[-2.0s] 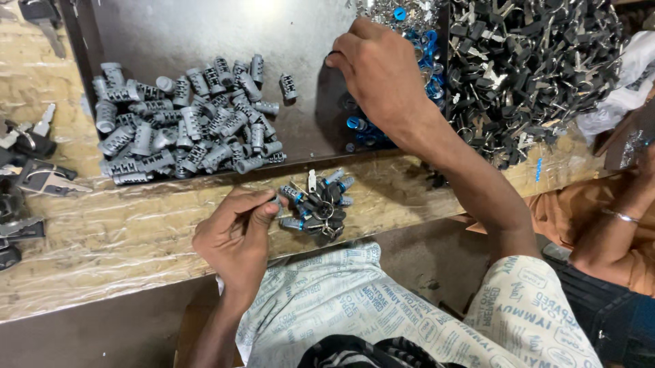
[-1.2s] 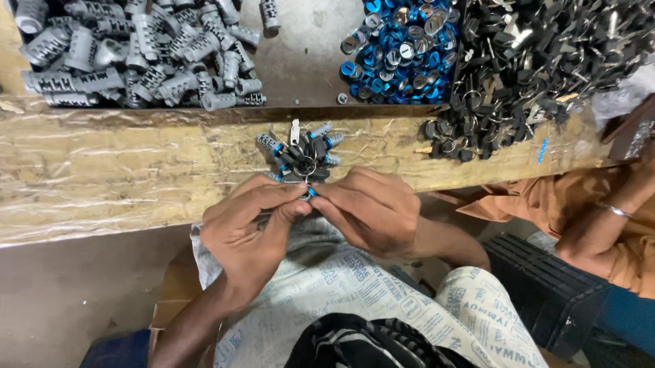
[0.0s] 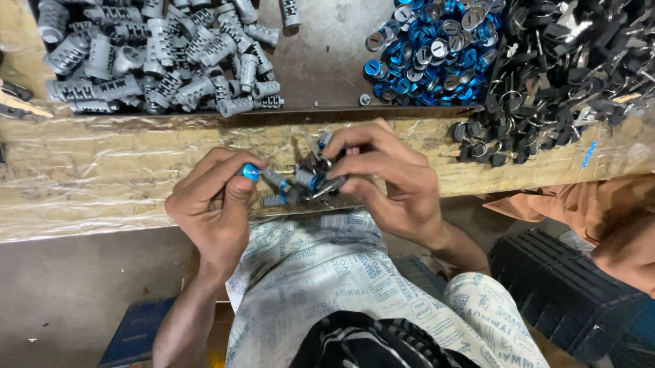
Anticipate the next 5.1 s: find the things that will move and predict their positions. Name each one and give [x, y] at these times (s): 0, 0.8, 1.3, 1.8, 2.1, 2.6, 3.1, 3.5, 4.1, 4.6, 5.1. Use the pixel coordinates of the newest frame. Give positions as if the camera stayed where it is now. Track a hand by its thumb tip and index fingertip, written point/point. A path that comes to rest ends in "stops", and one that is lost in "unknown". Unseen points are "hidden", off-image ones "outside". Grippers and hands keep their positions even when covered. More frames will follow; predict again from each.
bunch of black keys with lock cylinders: [312, 179] [312, 196] [290, 159] [295, 169] [318, 172] [309, 173] [293, 151] stops
gray slotted lock cylinder: [249, 175] [236, 158] [228, 149] [228, 149] [277, 136] hidden hidden hidden hidden hidden hidden
blue metal lock cap: [251, 172] [296, 182] [240, 147] [240, 147] [287, 138] hidden hidden hidden hidden hidden hidden
left hand: [252, 169]/[259, 159] [284, 188]/[292, 170] [240, 172]/[204, 145] [320, 207]/[284, 180] [303, 208]/[296, 182] [274, 153]/[273, 141] [183, 132]/[204, 133] [174, 124]/[189, 123] [279, 171]/[281, 163] [252, 154]/[261, 143] [229, 147]/[233, 138]
right hand: [339, 182]/[333, 170] [332, 195]/[312, 179] [410, 139]/[411, 124] [307, 181]/[308, 150] [333, 184]/[340, 161] [355, 162]/[344, 145] [451, 84]/[445, 70] outside [306, 171]/[299, 152] outside unknown

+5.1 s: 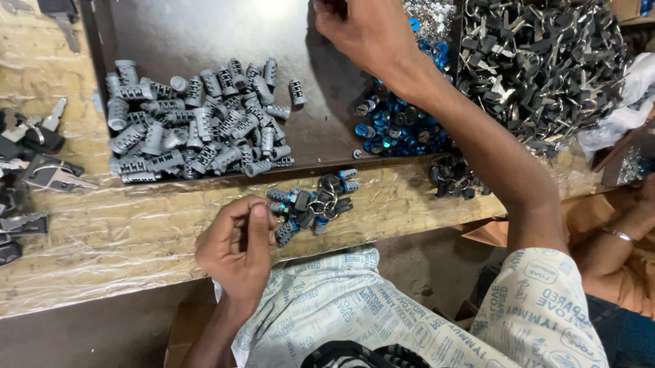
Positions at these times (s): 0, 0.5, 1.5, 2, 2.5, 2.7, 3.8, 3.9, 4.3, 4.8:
gray slotted lock cylinder: [297, 93] [297, 93] [297, 93] [297, 93] [297, 93] [297, 93] [297, 93] [297, 93] [311, 149] [329, 222]
left hand: [259, 207]/[262, 199] [341, 241]/[345, 239] [307, 217]/[310, 222] [273, 196]/[270, 193] [260, 201]/[263, 201] [259, 210]/[270, 212] [297, 222]/[304, 218] [266, 209]/[274, 207] [248, 211]/[261, 214] [312, 227]/[325, 233]

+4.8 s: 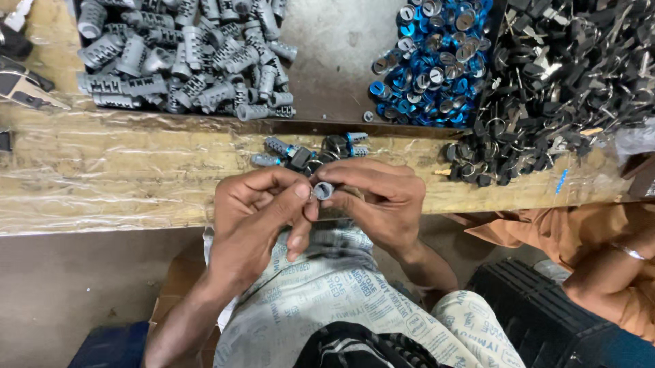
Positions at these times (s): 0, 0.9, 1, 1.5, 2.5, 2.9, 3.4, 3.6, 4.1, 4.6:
gray slotted lock cylinder: [322, 190] [331, 201] [332, 202] [336, 200] [238, 163] [238, 165] [249, 174] [288, 205] [318, 257] [300, 221]
blue metal lock cap: hidden hidden hidden hidden hidden hidden [323, 59] [324, 121] [325, 248] [306, 218]
left hand: [297, 188]/[311, 197] [319, 197]/[313, 199] [319, 200]/[314, 202] [347, 222]/[338, 195] [234, 161]/[227, 145] [235, 160]/[228, 147] [245, 169]/[241, 159] [288, 209]/[283, 200] [315, 251]/[315, 226] [307, 221]/[304, 210]
right hand: [326, 198]/[328, 176] [335, 211]/[350, 194] [335, 211]/[351, 197] [338, 204]/[351, 191] [369, 34]/[363, 16] [338, 72]/[325, 35] [321, 76]/[331, 70] [336, 176]/[342, 163] [326, 270]/[330, 238] [362, 215]/[346, 214]

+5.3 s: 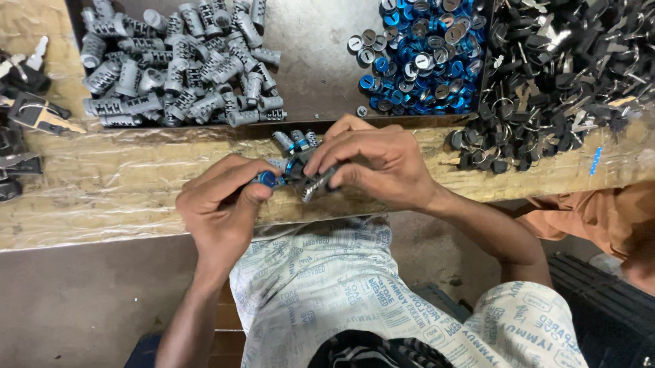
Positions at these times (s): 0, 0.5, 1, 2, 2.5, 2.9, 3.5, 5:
bunch of black keys with lock cylinders: [310, 166] [302, 167] [300, 161] [305, 152] stops
gray slotted lock cylinder: [261, 181] [259, 163] hidden hidden hidden hidden hidden hidden
blue metal lock cap: [267, 179] [262, 160] [266, 159] hidden hidden hidden hidden hidden
left hand: [275, 181]/[270, 168] [270, 165]/[265, 151] [256, 161]/[263, 141] [229, 143]/[231, 135] [288, 200]/[296, 199] [200, 153]/[209, 150] [225, 166]/[229, 165] [250, 152]/[250, 152]
right hand: [329, 186]/[321, 174] [301, 162]/[301, 156] [295, 162]/[292, 154] outside [301, 191]/[296, 186] outside [304, 78]/[306, 80] outside

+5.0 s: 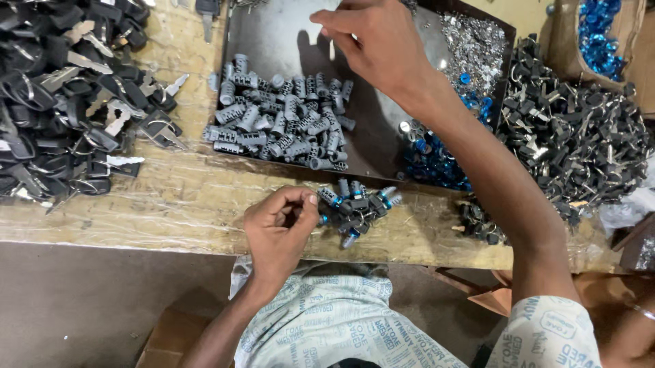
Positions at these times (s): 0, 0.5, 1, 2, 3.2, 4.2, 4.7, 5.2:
gray slotted lock cylinder: [345, 122] [345, 122] [345, 122] [345, 122] [380, 214] [380, 260] [325, 238] [291, 207]
left hand: [314, 200]/[313, 199] [317, 195]/[315, 193] [306, 196]/[307, 197] [368, 238]/[372, 236] [343, 209]/[355, 218] [386, 269]/[379, 269] [329, 235]/[329, 229] [296, 202]/[291, 194]
right hand: [331, 32]/[317, 21] [321, 1]/outside [376, 100]/[379, 97] [396, 243]/[410, 233] [383, 212]/[389, 192] [395, 277]/[402, 261] [384, 224]/[392, 208] [390, 129]/[391, 113]

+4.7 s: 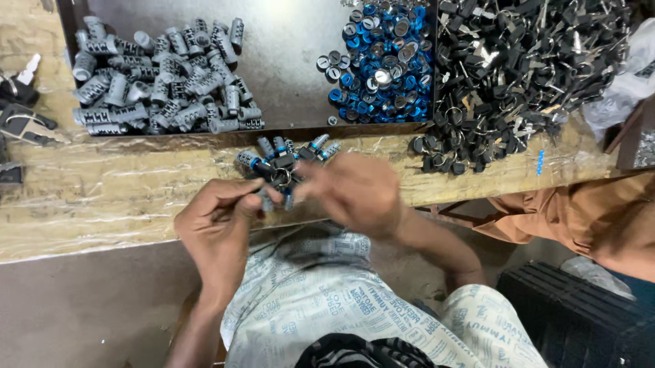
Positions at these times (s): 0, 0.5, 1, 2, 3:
gray slotted lock cylinder: [265, 199] [219, 175] [224, 177] [335, 257] [222, 213]
blue metal lock cap: hidden hidden [295, 53] [337, 250] [223, 209]
left hand: [255, 194]/[255, 189] [210, 168]/[202, 160] [220, 175]/[213, 168] [333, 253]/[326, 249] [224, 214]/[229, 202]
right hand: [307, 171]/[305, 151] [303, 66]/[297, 47] [300, 67]/[303, 66] [344, 252]/[339, 241] [283, 197]/[270, 178]

